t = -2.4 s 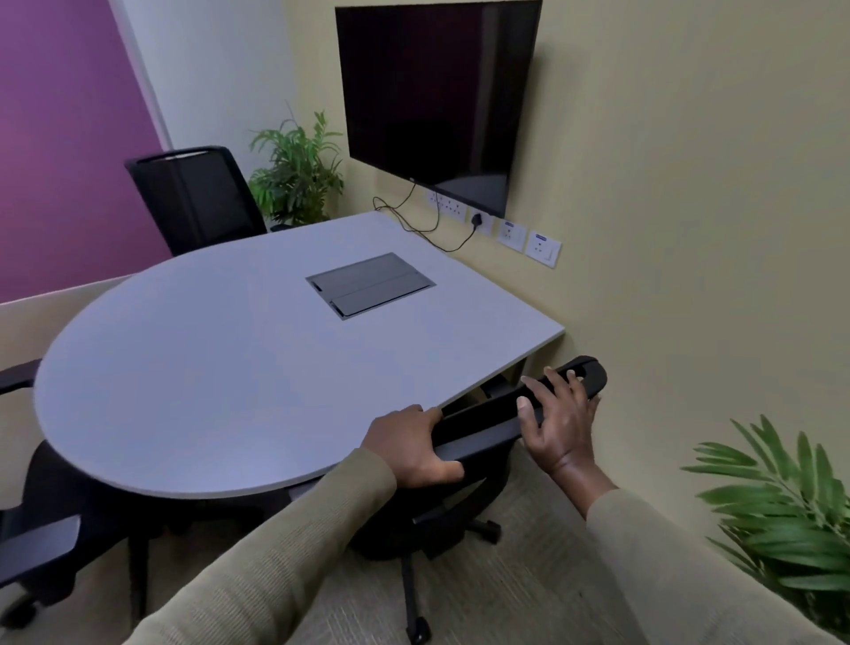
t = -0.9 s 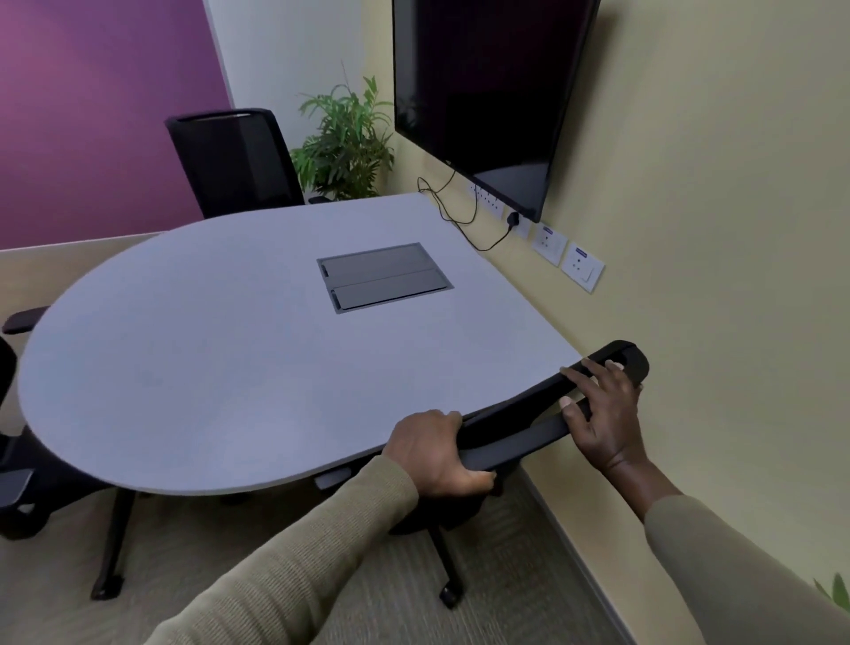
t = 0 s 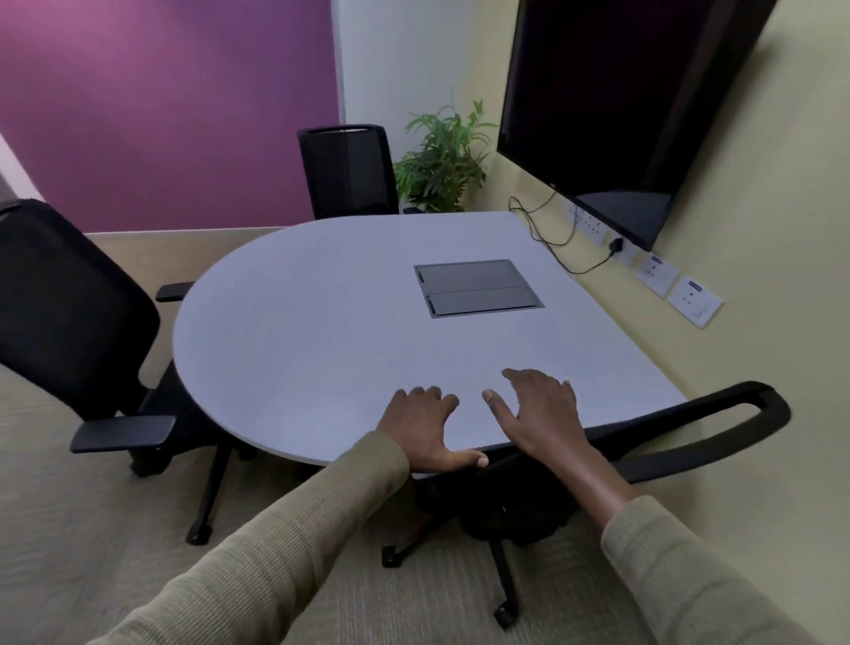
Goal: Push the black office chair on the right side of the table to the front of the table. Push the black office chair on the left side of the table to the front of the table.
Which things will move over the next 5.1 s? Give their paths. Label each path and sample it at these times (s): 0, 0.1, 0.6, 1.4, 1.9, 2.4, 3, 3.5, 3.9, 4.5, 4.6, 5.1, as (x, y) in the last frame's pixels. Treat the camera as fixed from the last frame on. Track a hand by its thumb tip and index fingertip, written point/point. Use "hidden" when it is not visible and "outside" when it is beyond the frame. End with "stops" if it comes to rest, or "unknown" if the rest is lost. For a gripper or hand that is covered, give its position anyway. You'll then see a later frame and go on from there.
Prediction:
black mesh office chair: (90, 339) (90, 339) (90, 339) (90, 339) (90, 339) (90, 339) (86, 321) (83, 322) (86, 340) (103, 343) (105, 342) (74, 340)
left hand: (476, 451)/(447, 398) (422, 431)/(399, 388) (183, 402)/(169, 383) outside outside outside outside/(7, 217) outside/(0, 214) outside (0, 229)/(29, 223) outside/(28, 224) outside
right hand: (483, 389)/(497, 370) (434, 384)/(454, 365) (201, 385)/(234, 366) outside/(32, 322) outside outside outside/(6, 233) outside outside outside outside outside

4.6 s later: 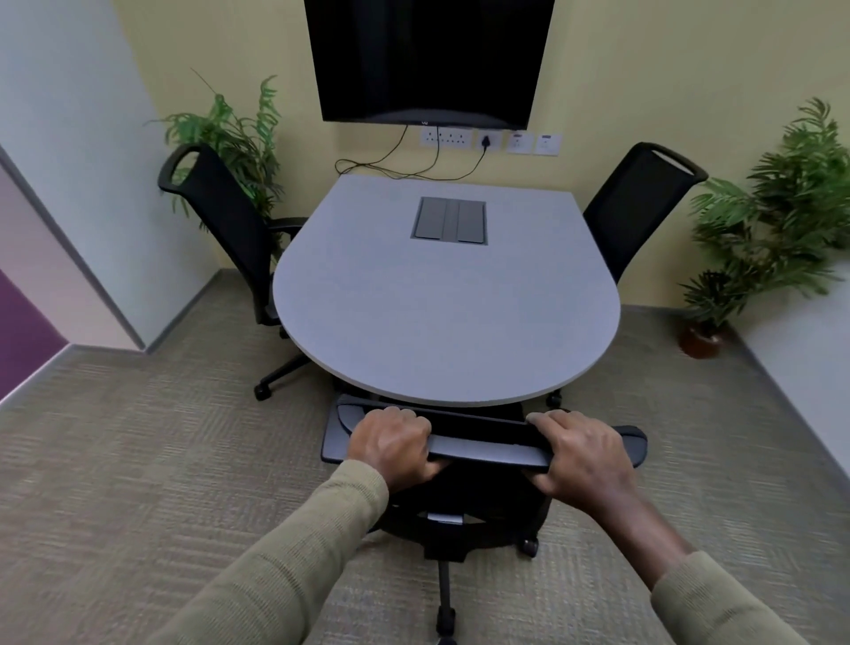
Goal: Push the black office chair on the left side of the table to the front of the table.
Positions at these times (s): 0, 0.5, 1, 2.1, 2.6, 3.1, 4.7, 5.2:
black mesh office chair: (467, 481) (476, 503) (462, 499) hidden (457, 524) (452, 562) hidden hidden
left hand: (446, 451)/(411, 432) (466, 486)/(404, 480) (396, 420)/(370, 421) unknown
right hand: (530, 472)/(536, 432) (527, 459)/(530, 454) (543, 406)/(558, 401) unknown

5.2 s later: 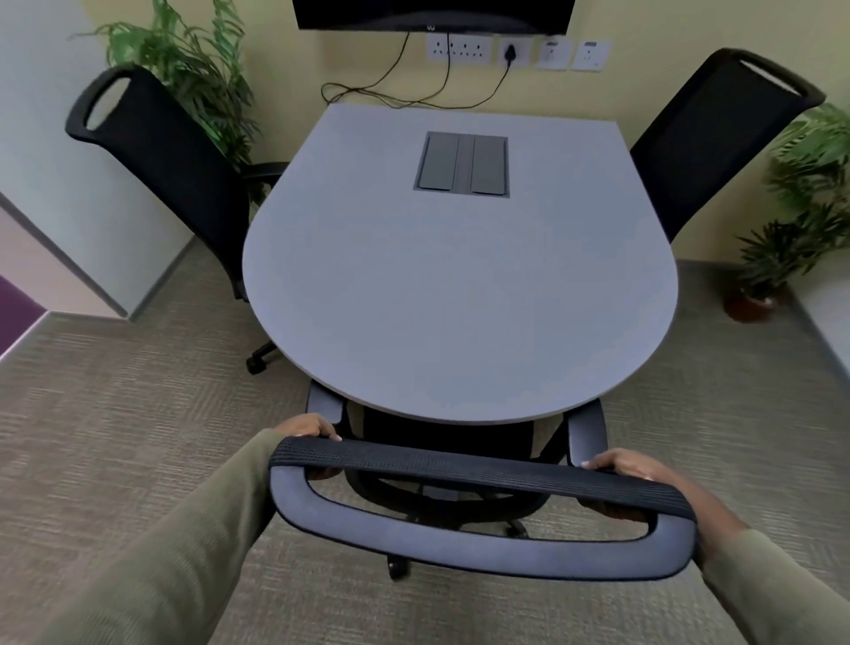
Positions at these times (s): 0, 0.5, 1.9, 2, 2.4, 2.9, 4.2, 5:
black mesh office chair: hidden (459, 477) (246, 407) (246, 407) hidden hidden hidden hidden
black mesh office chair: (183, 170) (183, 170) (183, 170) (183, 170) (183, 170) (170, 150) (224, 142) (233, 129)

